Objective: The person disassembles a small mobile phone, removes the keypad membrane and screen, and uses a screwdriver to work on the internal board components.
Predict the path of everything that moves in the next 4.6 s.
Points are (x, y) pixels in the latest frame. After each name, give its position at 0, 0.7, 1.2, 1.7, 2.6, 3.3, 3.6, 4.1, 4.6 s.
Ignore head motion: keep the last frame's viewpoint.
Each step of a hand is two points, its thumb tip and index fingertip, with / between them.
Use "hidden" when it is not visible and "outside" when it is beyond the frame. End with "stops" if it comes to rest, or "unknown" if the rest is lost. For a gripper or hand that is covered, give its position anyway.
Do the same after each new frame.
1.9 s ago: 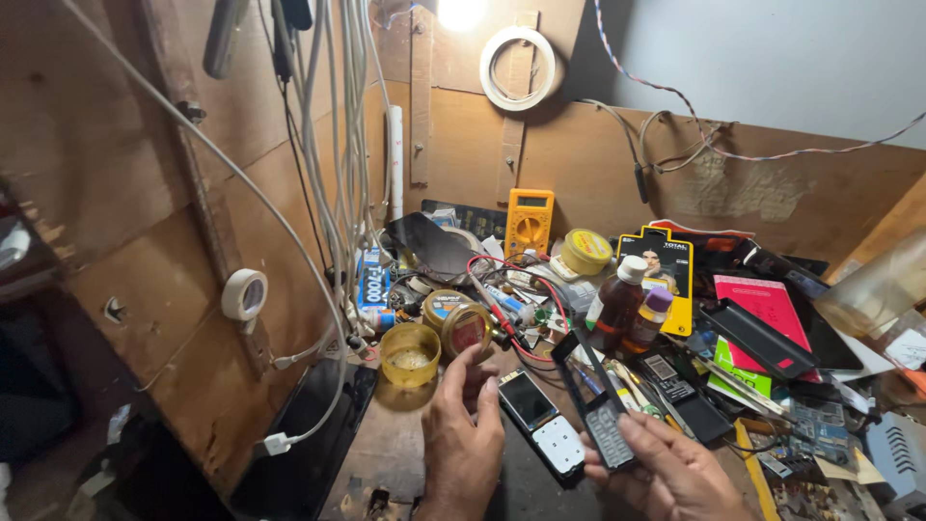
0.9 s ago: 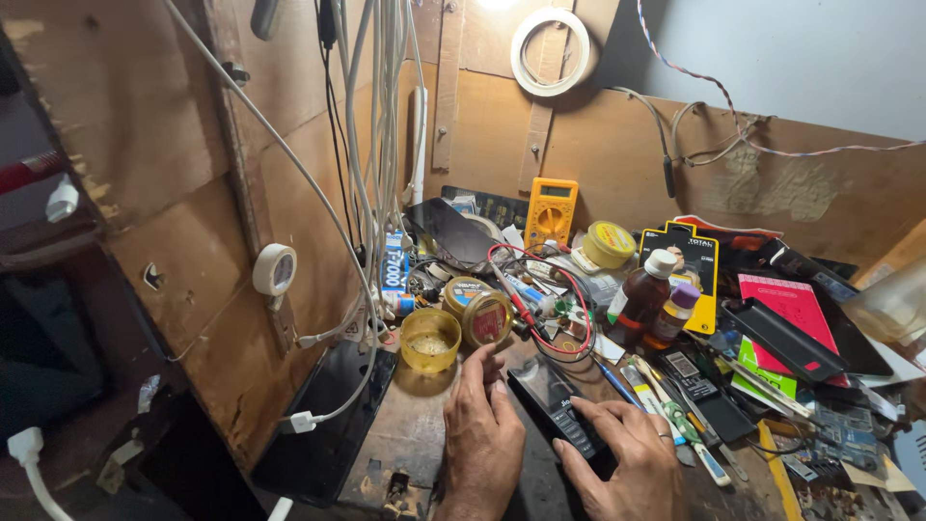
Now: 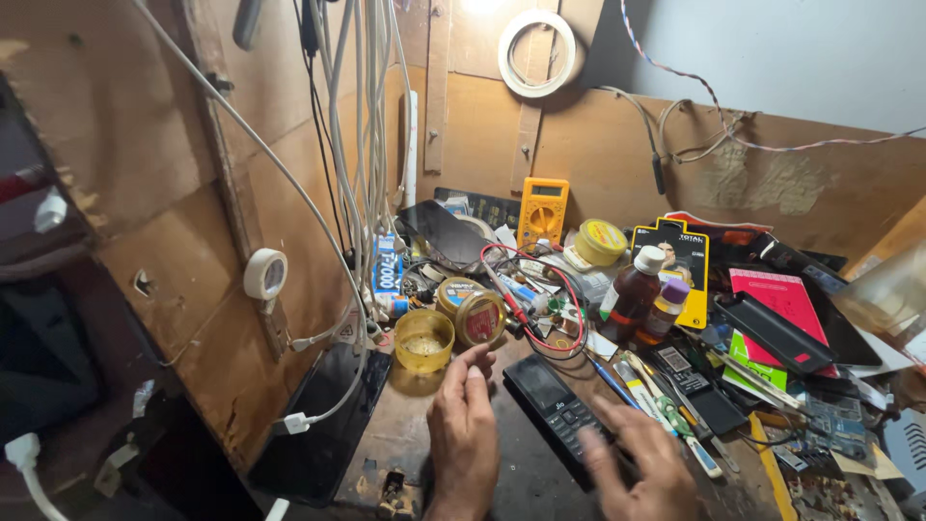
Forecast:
black phone front cover with keypad: (557, 410) (557, 412) (557, 412) (557, 412) (566, 418) (582, 430) (593, 416) (577, 364) hidden
black phone rear housing frame: hidden hidden hidden hidden hidden hidden hidden (593, 372) (562, 388)
left hand: (471, 368)/(485, 349) (470, 372)/(486, 356) (471, 373)/(487, 359) (476, 373)/(490, 359) (537, 403)/(542, 370) (568, 465)/(596, 402) (580, 450)/(593, 398) (580, 358)/(590, 371) (534, 356)/(573, 373)
right hand: (585, 439)/(600, 405) (612, 483)/(608, 435) (595, 490)/(592, 447) (630, 469)/(632, 437) (564, 459)/(600, 418) (648, 432)/(653, 416) (653, 432)/(658, 418) (645, 432)/(649, 419) (625, 434)/(634, 418)

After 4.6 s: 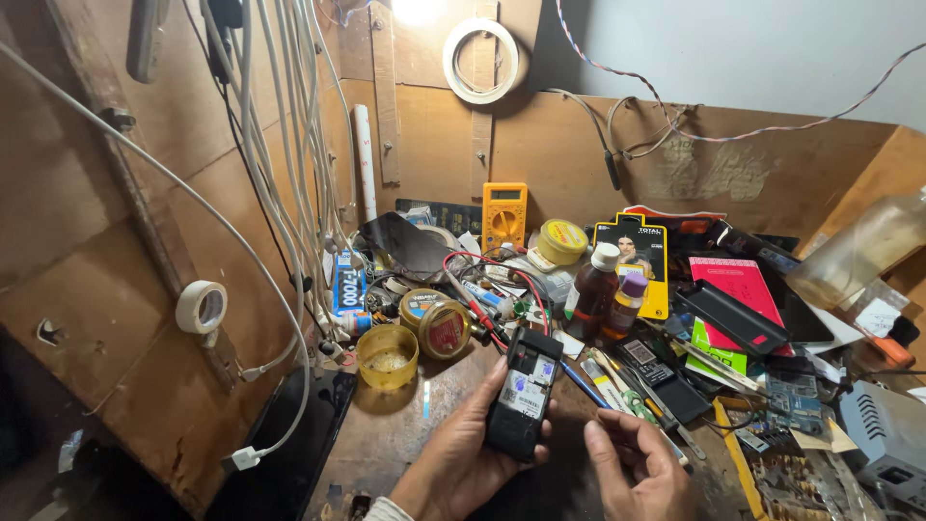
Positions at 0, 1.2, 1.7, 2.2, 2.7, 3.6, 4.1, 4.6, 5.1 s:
black phone front cover with keypad: hidden (503, 399) (502, 401) (507, 403) (507, 405) (521, 392) (521, 392) (518, 394) (533, 386)
phone circuit board with screen: (525, 392) (521, 395) (519, 396) (526, 401) (526, 403) (538, 411) (539, 412) (536, 411) (552, 390)
black phone rear housing frame: (524, 394) (578, 385) (582, 406) stops
left hand: (494, 364)/(535, 377) (488, 372)/(530, 366) (486, 372)/(526, 362) (493, 375)/(532, 358) (493, 375)/(529, 353) (529, 388)/(540, 352) (529, 389)/(539, 352) (528, 389)/(539, 355) (539, 407)/(550, 379)
right hand: (594, 433)/(602, 416) (572, 408)/(614, 300) (580, 391)/(600, 334) (546, 380)/(548, 341) (549, 384)/(546, 343) (557, 344)/(546, 357) (551, 348)/(547, 356) (555, 361)/(542, 366) (586, 351)/(578, 354)

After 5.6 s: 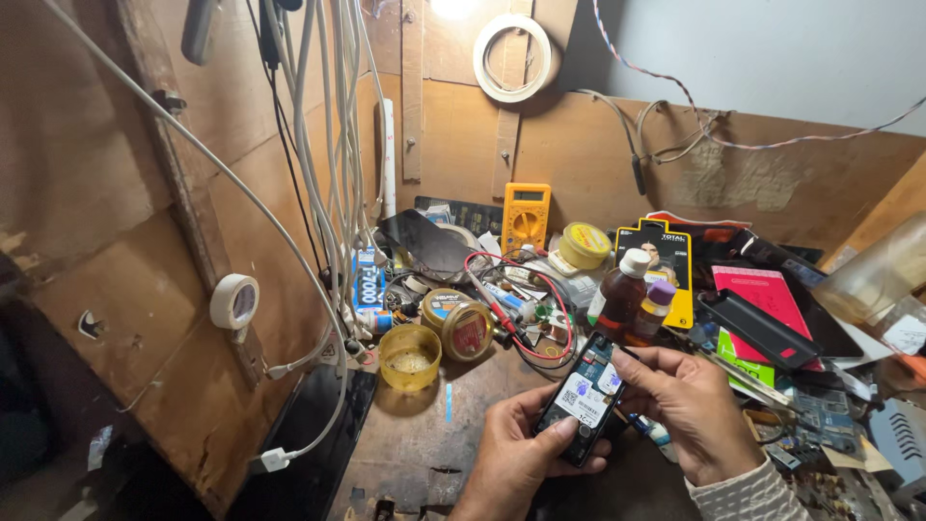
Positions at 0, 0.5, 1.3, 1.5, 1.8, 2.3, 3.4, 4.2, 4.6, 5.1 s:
black phone front cover with keypad: (564, 394) (571, 414) (559, 428) (556, 437) (552, 433) (527, 399) (531, 420) (534, 405) stops
phone circuit board with screen: (584, 399) (583, 397) (581, 425) (579, 434) (576, 426) (548, 401) (553, 412) stops
left hand: (574, 419)/(580, 391) (537, 367)/(549, 365) (575, 380)/(573, 379) (575, 388)/(571, 386) (569, 388)/(566, 379) (548, 400)/(541, 378) (533, 385)/(547, 380) (548, 408)/(548, 378) stops
right hand: (623, 358)/(613, 361) (611, 422)/(608, 398) (598, 368)/(588, 363) (581, 369)/(571, 373) (582, 359)/(572, 366) (593, 406)/(620, 388) (653, 424)/(609, 368) (586, 369)/(590, 360) (552, 366)/(564, 356) (571, 351)/(579, 351)

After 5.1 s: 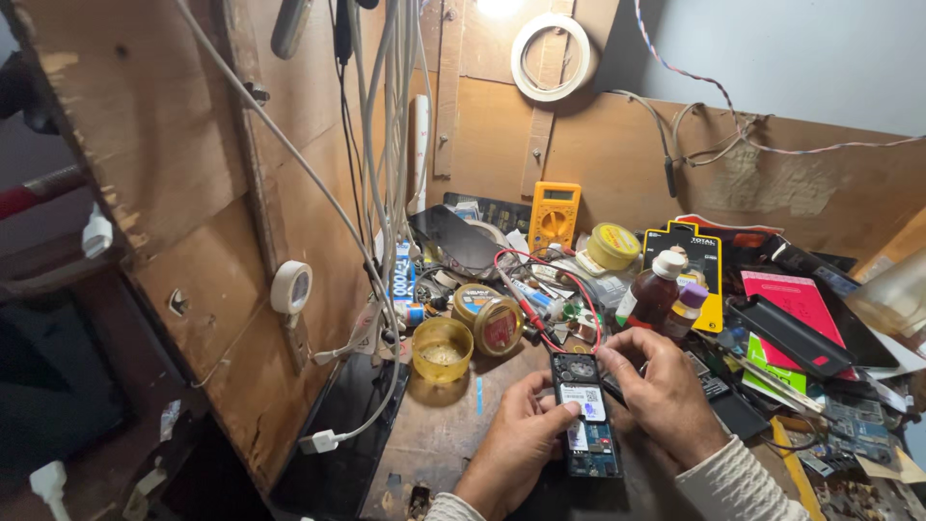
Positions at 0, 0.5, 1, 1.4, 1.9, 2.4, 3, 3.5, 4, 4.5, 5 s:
black phone front cover with keypad: (561, 405) (560, 406) (560, 405) (559, 404) (556, 404) (557, 416) (558, 415) (568, 415) (583, 398) (595, 404) (596, 424)
phone circuit board with screen: (584, 414) (583, 415) (584, 415) (582, 413) (580, 412) (580, 412) (580, 408) (592, 419) (605, 406) (616, 416) (598, 401)
left hand: (574, 404)/(572, 381) (574, 403)/(573, 380) (576, 406)/(575, 381) (572, 405)/(571, 381) (570, 403)/(571, 377) (570, 392)/(572, 378) (571, 399)/(570, 377) (581, 407)/(583, 389) (581, 409)/(588, 396) (589, 410)/(598, 400) (575, 382)/(564, 365)
right hand: (603, 353)/(609, 353) (582, 364)/(594, 358) (586, 360)/(597, 357) (622, 357)/(630, 359) (621, 390)/(616, 382) (637, 427)/(660, 371) (644, 416)/(666, 380) (596, 390)/(604, 354) (611, 379)/(620, 360) (614, 384)/(626, 366) (633, 393)/(643, 393)

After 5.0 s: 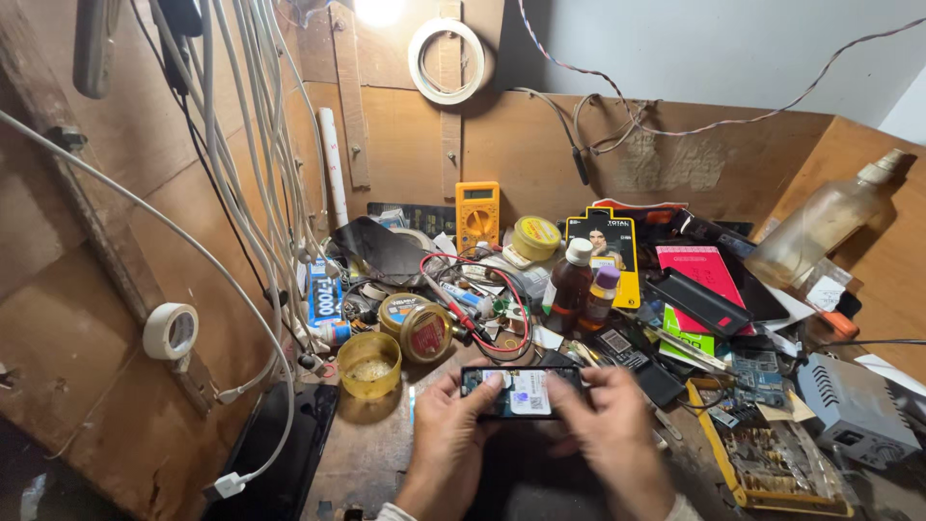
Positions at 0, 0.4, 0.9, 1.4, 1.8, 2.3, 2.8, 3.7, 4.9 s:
black phone front cover with keypad: (522, 417) (494, 423) (493, 424) (496, 425) (494, 425) (494, 425) (494, 425) (492, 427) (504, 431)
phone circuit board with screen: (522, 394) (505, 406) (504, 406) (506, 406) (505, 409) (505, 409) (505, 407) (503, 408) (527, 428)
left hand: (497, 379)/(489, 364) (482, 374)/(481, 357) (482, 375)/(477, 360) (481, 373)/(477, 357) (481, 373)/(481, 354) (482, 373)/(484, 352) (490, 378)/(484, 355) (494, 382)/(482, 361) (528, 415)/(524, 396)
right hand: (553, 381)/(565, 379) (628, 383)/(641, 383) (629, 392)/(646, 389) (621, 366)/(619, 347) (545, 387)/(537, 375) (536, 389)/(534, 378) (532, 387)/(530, 376) (552, 379)/(558, 374) (588, 351)/(588, 349)

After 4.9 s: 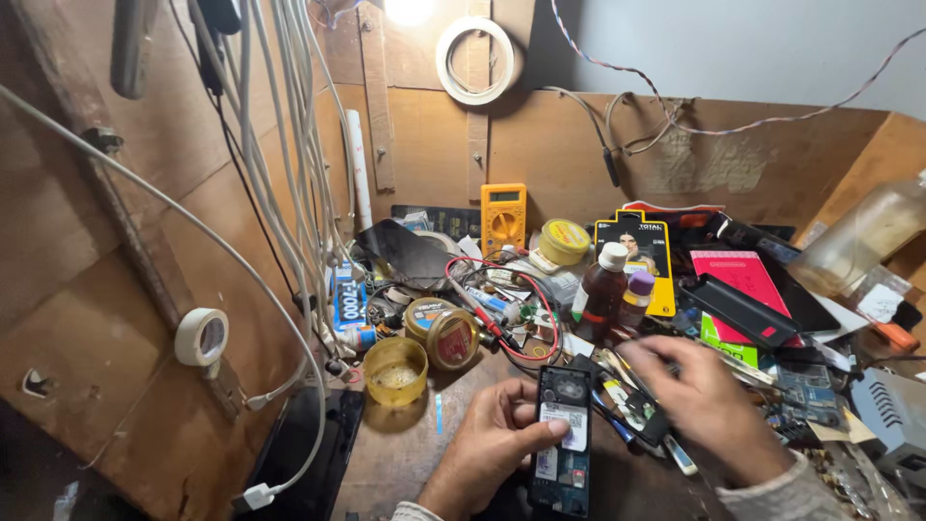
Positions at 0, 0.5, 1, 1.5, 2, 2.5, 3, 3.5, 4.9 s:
black phone front cover with keypad: (537, 441) (531, 422) (532, 422) (531, 420) (528, 424) (525, 413) (525, 416) (529, 424) hidden
phone circuit board with screen: (561, 439) (551, 413) (552, 415) (551, 413) (547, 415) (545, 404) (546, 407) (553, 417) (566, 443)
black phone rear housing frame: (634, 408) (634, 408) (634, 408) (609, 396) (594, 390) (520, 403) (516, 407) (524, 419) (568, 442)
left hand: (563, 426)/(558, 405) (525, 383)/(531, 376) (531, 392)/(538, 377) (532, 392)/(535, 375) (493, 359)/(529, 369) (487, 358)/(527, 364) (493, 360)/(529, 365) (530, 383)/(539, 373) (549, 372)/(549, 385)
right hand: (627, 358)/(625, 356) (662, 390)/(673, 374) (575, 412)/(582, 393) (605, 415)/(632, 368) (586, 414)/(629, 373) (521, 423)/(570, 374) (521, 428)/(568, 375) (570, 372)/(567, 370) (565, 380)/(562, 385)

